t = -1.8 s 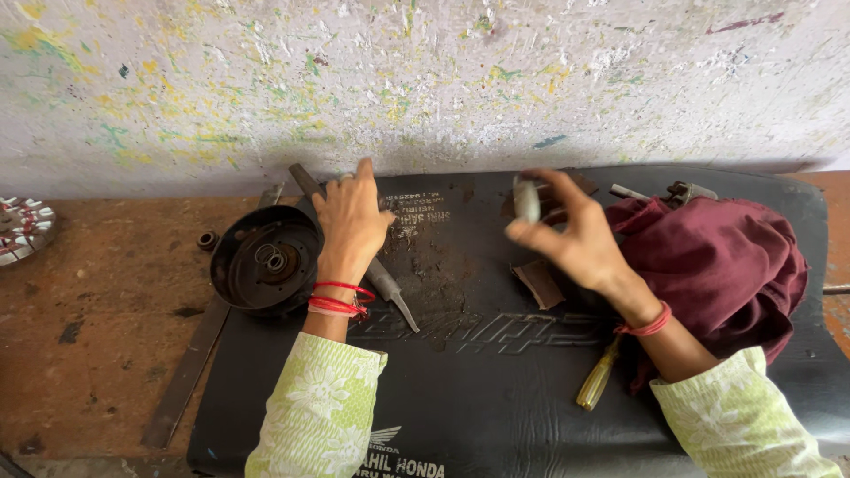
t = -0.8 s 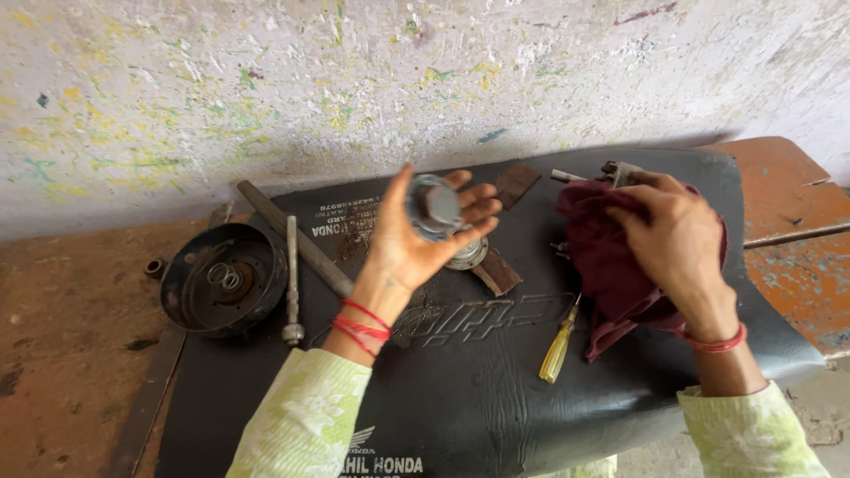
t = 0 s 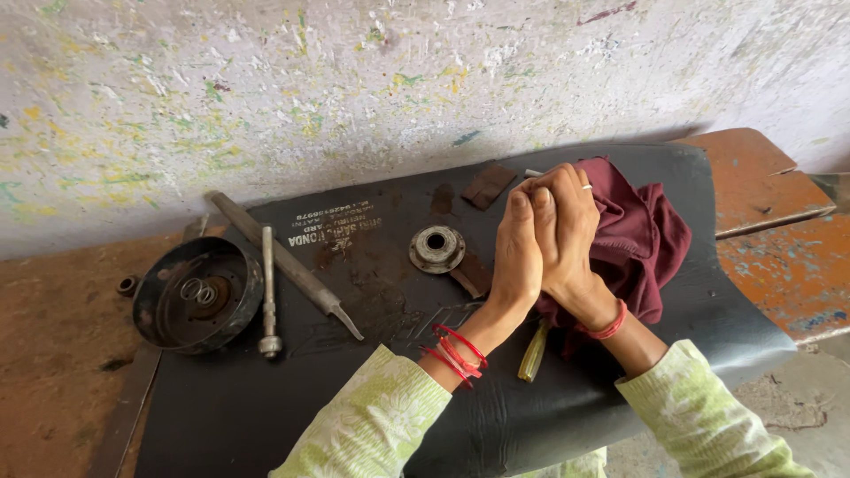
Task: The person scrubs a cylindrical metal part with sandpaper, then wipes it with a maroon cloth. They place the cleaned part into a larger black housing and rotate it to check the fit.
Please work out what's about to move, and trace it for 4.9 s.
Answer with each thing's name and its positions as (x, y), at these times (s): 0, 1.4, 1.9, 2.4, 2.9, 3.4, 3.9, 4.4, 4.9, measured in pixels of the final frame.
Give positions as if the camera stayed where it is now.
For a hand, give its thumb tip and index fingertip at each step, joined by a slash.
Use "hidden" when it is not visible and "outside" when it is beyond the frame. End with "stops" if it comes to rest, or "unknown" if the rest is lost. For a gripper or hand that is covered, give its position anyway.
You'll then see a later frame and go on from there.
dark hexagonal flanged metal cap: hidden (445, 196) (417, 214) (426, 212) (436, 210) (432, 194) (424, 207) (415, 191) (459, 159)
maroon cloth: (624, 242) (569, 255) (561, 249) (555, 245) (562, 248) (555, 248) (622, 235) stops
left hand: (520, 197)/(548, 189) (416, 174)/(455, 179) (401, 184)/(425, 188) (421, 185)/(445, 180) (433, 180)/(456, 170) (417, 171)/(448, 161) (384, 168)/(443, 155) (373, 162)/(422, 163) (431, 271)/(443, 225)
right hand: (537, 190)/(540, 200) (519, 148)/(517, 143) (592, 181)/(611, 176) (465, 223)/(467, 204) (458, 243)/(458, 199) (489, 242)/(466, 202) (693, 137)/(709, 106) (421, 232)/(401, 148) (446, 187)/(467, 129)

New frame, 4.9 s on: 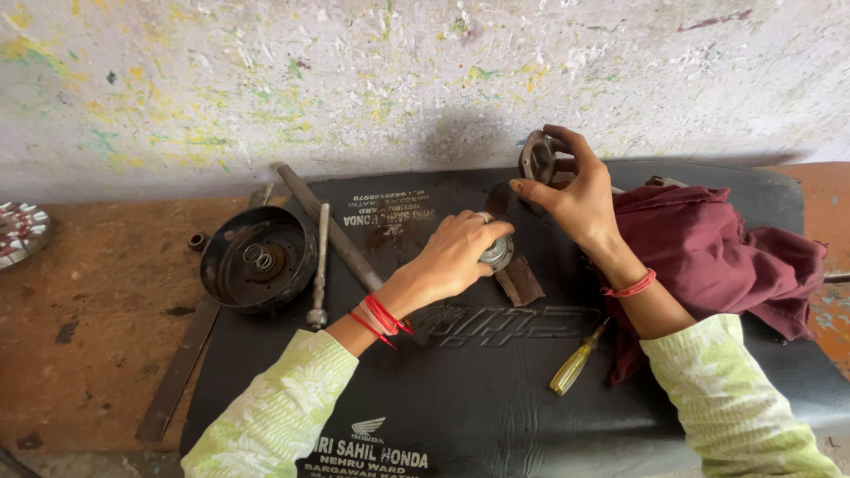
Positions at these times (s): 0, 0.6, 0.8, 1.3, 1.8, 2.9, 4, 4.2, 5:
dark hexagonal flanged metal cap: (538, 161) (541, 172) (515, 183) (510, 206) hidden (511, 205) stops
silver flanged hub with center hole: (495, 248) (457, 199) (451, 191) (440, 170) (469, 204) (525, 160) (566, 169) (563, 169) (520, 228)
large round black housing: (259, 259) (259, 259) (259, 259) (259, 259) (259, 259) (249, 262) (516, 280) stops
left hand: (490, 270)/(510, 226) (427, 183)/(455, 186) (424, 175)/(448, 178) (423, 160)/(439, 153) (454, 185)/(470, 179) (199, 241)/(189, 231) (482, 239)/(470, 237) (491, 238)/(476, 234) (502, 217)/(507, 212)
right hand: (519, 188)/(548, 132) (520, 184)/(540, 137) (491, 215)/(523, 137) (490, 237)/(507, 162) (470, 248)/(484, 162) (509, 188)/(547, 125) (582, 144)/(561, 158) (574, 157)/(564, 164) (535, 198)/(522, 188)

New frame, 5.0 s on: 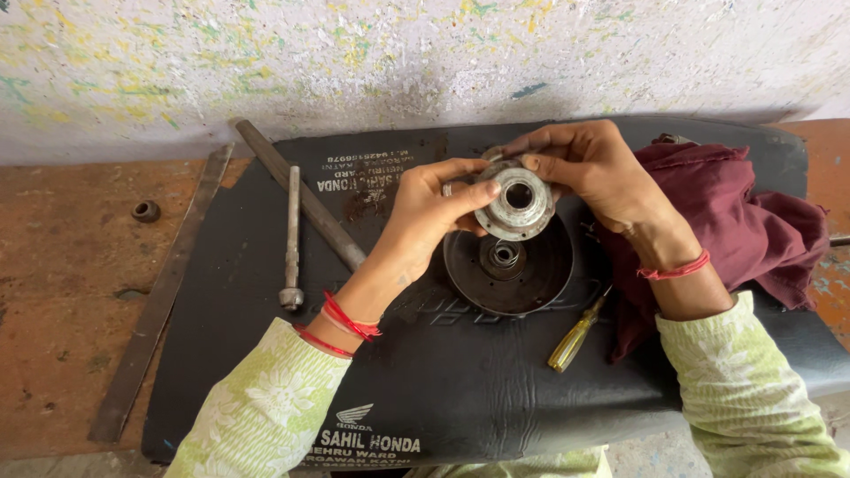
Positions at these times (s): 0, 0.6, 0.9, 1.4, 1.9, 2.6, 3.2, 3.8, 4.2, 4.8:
silver flanged hub with center hole: (514, 202) (510, 200) (506, 258) (502, 256) (503, 255) (499, 257) (504, 257) (504, 251) (502, 257) (495, 207)
large round black housing: (507, 259) (507, 259) (507, 259) (507, 259) (506, 255) (506, 256) (508, 254) (509, 252) (507, 255) (498, 205)
left hand: (489, 185)/(494, 178) (462, 164)/(474, 167) (460, 182)/(455, 177) (470, 196)/(459, 183) (481, 215)/(466, 198) (484, 253)/(469, 202) (497, 264)/(470, 200) (495, 264)/(468, 205) (491, 266)/(469, 212) (483, 222)/(457, 163)
right hand: (527, 163)/(511, 151) (519, 241)/(506, 172) (532, 288)/(486, 231) (531, 279)/(482, 231) (529, 284)/(481, 232) (522, 282)/(481, 241) (531, 280)/(484, 232) (520, 230)/(520, 166) (511, 250)/(513, 176) (509, 208)/(506, 149)

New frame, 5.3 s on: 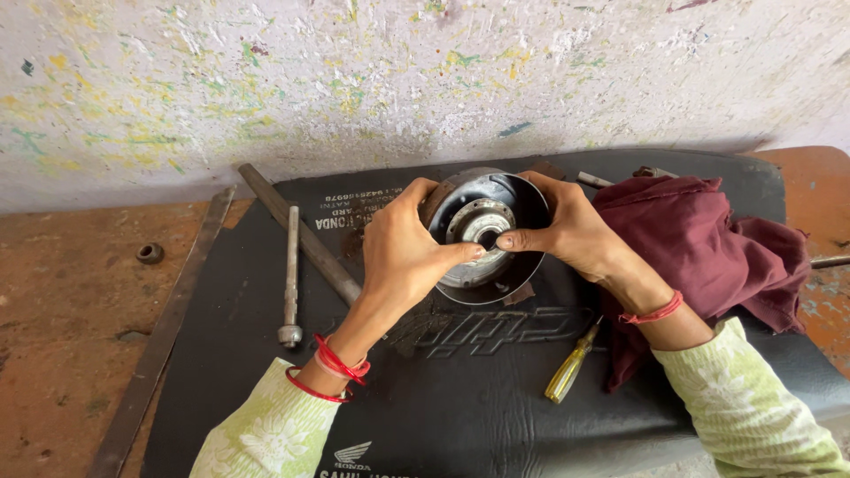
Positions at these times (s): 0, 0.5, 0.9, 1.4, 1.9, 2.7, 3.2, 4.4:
dark hexagonal flanged metal cap: hidden hidden hidden hidden hidden (493, 210) (484, 215) (463, 238)
silver flanged hub with center hole: (481, 240) (478, 230) (476, 228) (478, 229) (477, 228) (378, 188) (268, 255) hidden
large round black housing: (486, 236) (486, 227) (482, 231) (482, 230) (478, 232) (375, 192) (259, 263) (463, 276)
left hand: (478, 249)/(447, 201) (478, 235)/(444, 193) (473, 240)/(444, 200) (474, 244)/(447, 197) (472, 244)/(451, 202) (363, 199)/(353, 178) (261, 271)/(240, 233) (455, 297)/(457, 306)
right hand: (497, 246)/(493, 193) (490, 235)/(506, 185) (488, 237)/(498, 185) (489, 239)/(494, 177) (499, 219)/(499, 174) (512, 201)/(513, 188) (481, 240)/(489, 191) (501, 242)/(506, 235)

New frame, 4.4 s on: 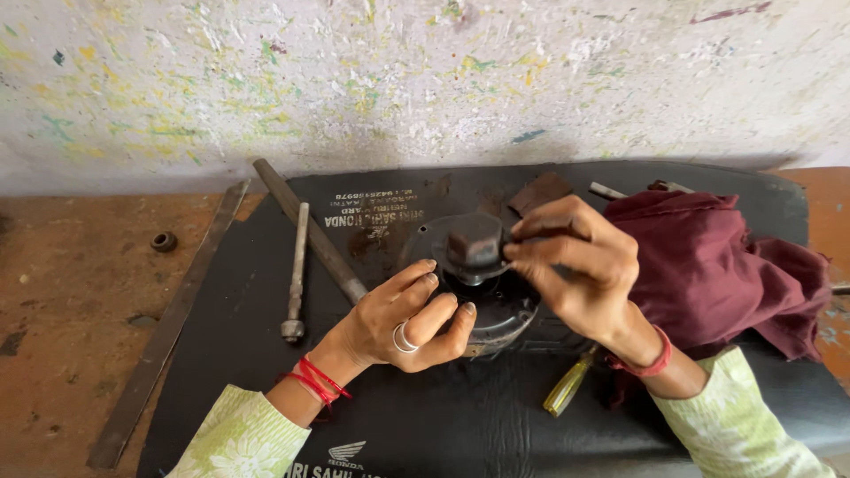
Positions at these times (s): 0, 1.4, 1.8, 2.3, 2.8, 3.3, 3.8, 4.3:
dark hexagonal flanged metal cap: (474, 247) (461, 258) (471, 269) hidden hidden hidden (491, 301) (495, 314)
large round black housing: (471, 285) (466, 279) (471, 289) (479, 270) (460, 274) (463, 275) (488, 320) (494, 332)
left hand: (461, 306)/(464, 315) (452, 305)/(445, 310) (450, 311)/(443, 324) (457, 286)/(427, 253) (454, 284)/(424, 251) (454, 285)/(419, 258) (468, 337)/(457, 345) (466, 338)/(465, 357)
right hand: (512, 253)/(518, 247) (487, 360)/(508, 259) (486, 366)/(514, 273) (509, 303)/(507, 230) (484, 277)/(478, 239) (479, 276)/(478, 250) (529, 316)/(524, 304) (543, 318)/(570, 296)

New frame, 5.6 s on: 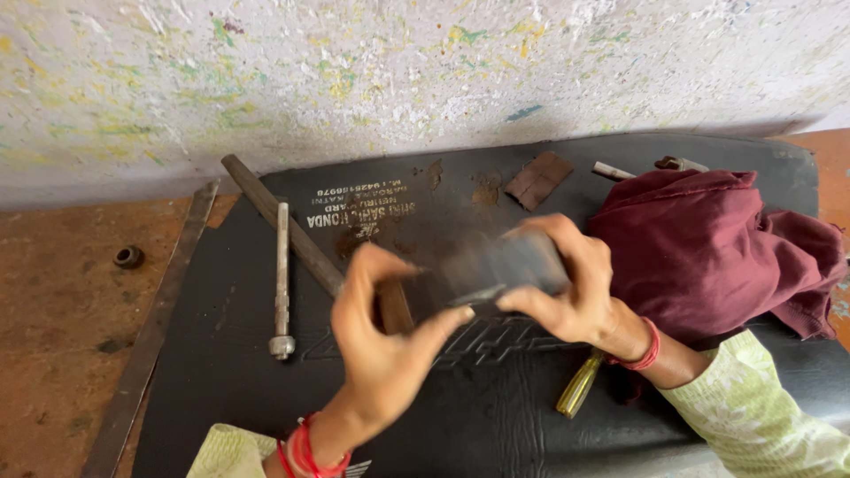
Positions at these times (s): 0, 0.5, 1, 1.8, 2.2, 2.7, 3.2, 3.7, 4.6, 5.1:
silver flanged hub with center hole: hidden (449, 273) (452, 278) (454, 276) (453, 277) (453, 277) (453, 275) (450, 275) (445, 244) (444, 257)
large round black housing: (478, 279) (449, 281) (455, 280) (455, 280) (457, 283) (454, 283) (454, 281) (454, 282) (447, 249) (447, 258)
left hand: (458, 314)/(418, 284) (447, 293)/(413, 261) (455, 299)/(412, 268) (452, 289)/(411, 271) (451, 289)/(410, 275) (450, 291)/(409, 274) (447, 282)/(410, 274) (446, 285)/(408, 272) (439, 261)/(413, 226) (440, 279)/(426, 234)
right hand: (502, 290)/(514, 240) (470, 280)/(465, 241) (468, 285)/(470, 245) (464, 286)/(474, 244) (462, 286)/(477, 255) (461, 289)/(472, 252) (462, 293)/(467, 248) (460, 281)/(473, 251) (461, 258)/(464, 212) (461, 267)/(463, 222)

